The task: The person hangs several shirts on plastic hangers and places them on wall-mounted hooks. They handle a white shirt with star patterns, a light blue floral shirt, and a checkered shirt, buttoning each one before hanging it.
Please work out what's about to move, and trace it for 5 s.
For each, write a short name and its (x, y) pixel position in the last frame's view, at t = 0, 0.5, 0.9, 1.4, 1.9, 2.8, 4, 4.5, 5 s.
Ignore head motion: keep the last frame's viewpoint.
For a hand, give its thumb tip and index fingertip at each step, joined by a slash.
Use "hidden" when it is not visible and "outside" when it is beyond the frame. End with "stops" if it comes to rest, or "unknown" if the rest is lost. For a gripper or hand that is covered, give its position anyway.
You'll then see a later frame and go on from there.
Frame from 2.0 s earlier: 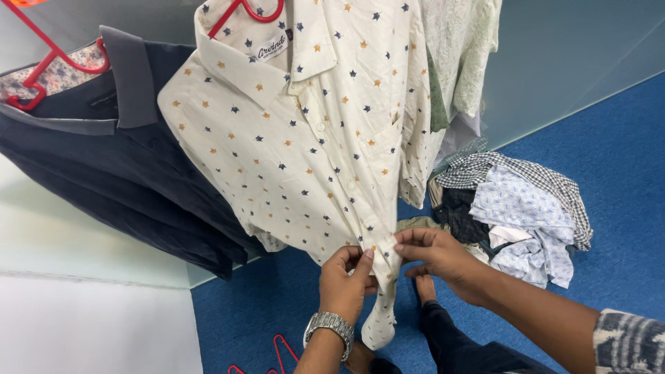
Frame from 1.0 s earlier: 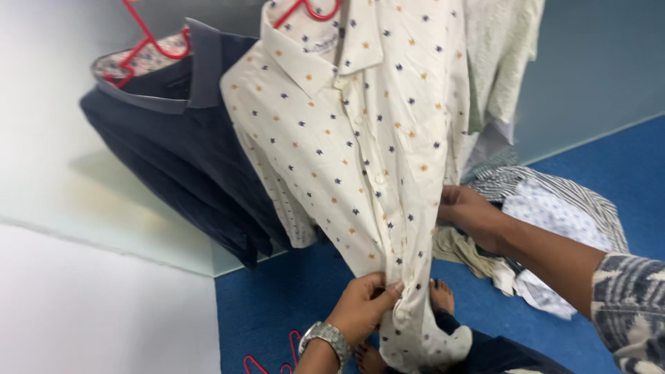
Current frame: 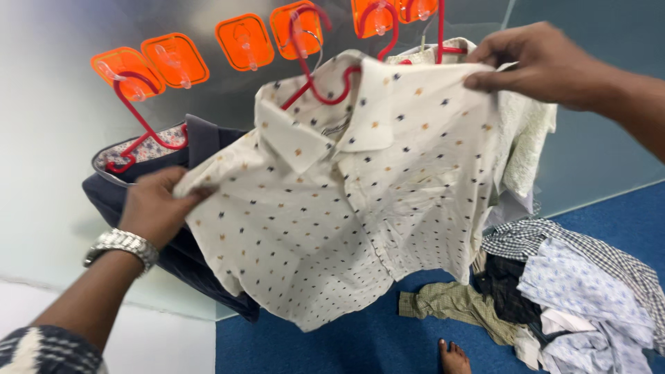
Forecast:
white star-patterned shirt: (348, 192) (357, 200) (346, 201) (343, 201) (348, 201) (354, 199) (330, 179) stops
left hand: (213, 190)/(201, 186) (224, 186)/(211, 162) (209, 179)/(212, 182) (222, 202)/(226, 199) (206, 257)/(196, 250) (248, 166)/(229, 145) (344, 344)/(337, 310) outside/(532, 361) (641, 329)/(642, 290)
right hand: (473, 90)/(471, 80) (490, 114)/(474, 100) (439, 113)/(439, 100) (433, 108)/(421, 98) (490, 180)/(486, 174) (441, 96)/(438, 60) outside outside outside

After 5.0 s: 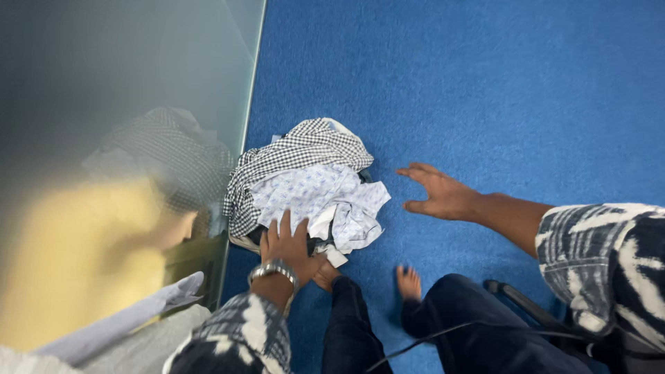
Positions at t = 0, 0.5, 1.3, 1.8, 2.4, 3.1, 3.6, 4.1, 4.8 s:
light blue floral shirt: (322, 199) (345, 166) (384, 147) outside outside outside outside outside outside
left hand: (324, 257)/(303, 218) (336, 174)/(336, 157) (406, 118)/(416, 129) outside outside unknown
right hand: (408, 209)/(401, 171) (367, 157)/(362, 141) (354, 110)/(353, 125) (358, 63)/(319, 63) outside unknown

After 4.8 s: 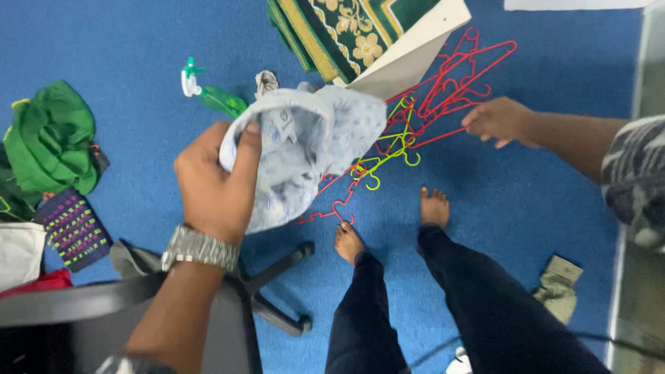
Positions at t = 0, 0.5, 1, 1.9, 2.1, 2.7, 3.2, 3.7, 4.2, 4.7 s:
light blue floral shirt: (306, 151) (280, 129) (271, 149) outside outside hidden hidden hidden hidden hidden
lime green plastic hanger: (393, 140) (422, 110) (381, 135) hidden hidden hidden hidden hidden hidden hidden
second lime green plastic hanger: (374, 158) (374, 158) (403, 166) outside outside outside hidden hidden hidden hidden
left hand: (254, 126)/(249, 149) (242, 119)/(248, 132) (242, 140)/(245, 158) outside/(155, 347) unknown
right hand: (469, 130)/(465, 127) (459, 165)/(455, 152) (452, 162)/(455, 146) (556, 184)/(527, 152) outside unknown

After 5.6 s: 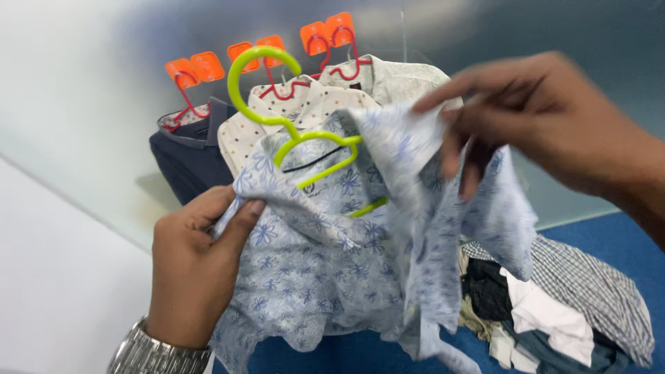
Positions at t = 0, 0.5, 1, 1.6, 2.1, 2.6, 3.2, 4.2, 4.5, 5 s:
light blue floral shirt: (359, 255) (438, 240) (433, 206) (507, 236) (490, 205) (525, 237) (467, 237) (402, 198) (339, 171) (251, 159)
lime green plastic hanger: (322, 171) (424, 121) (477, 58) (469, 126) (571, 43) (531, 116) (433, 114) (387, 110) (318, 109) (221, 99)
left hand: (259, 206)/(261, 196) (314, 209)/(296, 172) (248, 209)/(199, 187) (386, 161)/(375, 185) (245, 210)/(252, 195) (451, 161)/(430, 150) (362, 160)/(348, 143) (259, 203)/(267, 186) (213, 177)/(222, 175) (140, 152)/(144, 157)
right hand: (450, 134)/(419, 116) (524, 105)/(502, 95) (590, 58)/(561, 42) (573, 103)/(539, 91) (656, 49)/(633, 35) (619, 103)/(587, 90) (594, 111)/(571, 92) (469, 100)/(468, 102) (381, 96)/(397, 97) (261, 87)/(282, 90)

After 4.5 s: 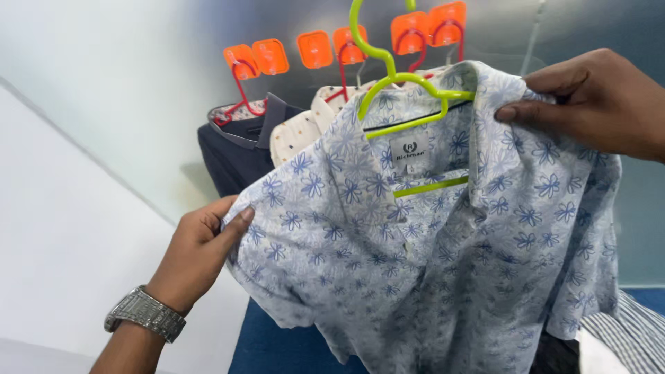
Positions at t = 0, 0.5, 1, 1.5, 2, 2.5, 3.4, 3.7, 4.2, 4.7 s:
light blue floral shirt: (426, 229) (302, 172) (262, 143) (264, 153) (275, 149) (281, 148) (257, 143) (261, 144) (273, 144) (263, 142)
lime green plastic hanger: (405, 125) (275, 87) (274, 106) stops
left hand: (250, 212)/(263, 203) (175, 146)/(181, 150) (215, 155)/(199, 145) (262, 151)/(265, 153) (259, 146)/(261, 149) (262, 141)/(265, 146) (255, 142)/(259, 149) (261, 141)/(266, 148) (269, 147)/(271, 157) (252, 135)/(258, 132)
right hand: (512, 119)/(535, 123) (328, 80)/(354, 85) (312, 96)/(318, 74) (281, 152)/(287, 159) (293, 143)/(293, 149) (288, 151)/(301, 157) (272, 146)/(270, 155) (271, 143)/(268, 154) (277, 149)/(276, 155) (275, 148)/(278, 155)

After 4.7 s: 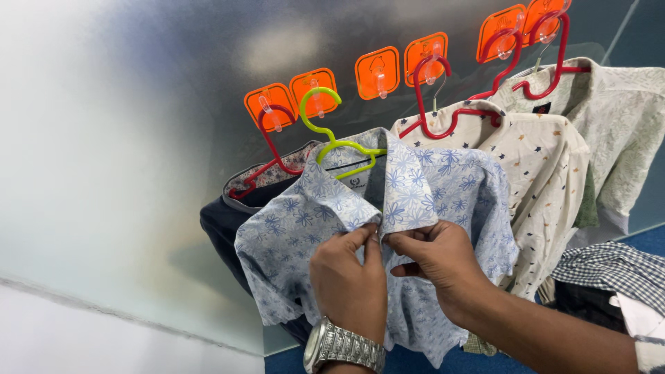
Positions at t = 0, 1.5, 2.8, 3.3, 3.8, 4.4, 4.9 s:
left hand: (375, 234)/(372, 224) (392, 268)/(383, 261) (392, 284)/(384, 284) (394, 279)/(383, 283) (395, 280)/(383, 279) (391, 280)/(384, 282) (401, 268)/(401, 287)
right hand: (391, 235)/(391, 243) (402, 251)/(399, 225) (416, 285)/(412, 276) (411, 277)/(404, 281) (405, 275)/(398, 278) (401, 281)/(400, 286) (405, 284)/(406, 287)

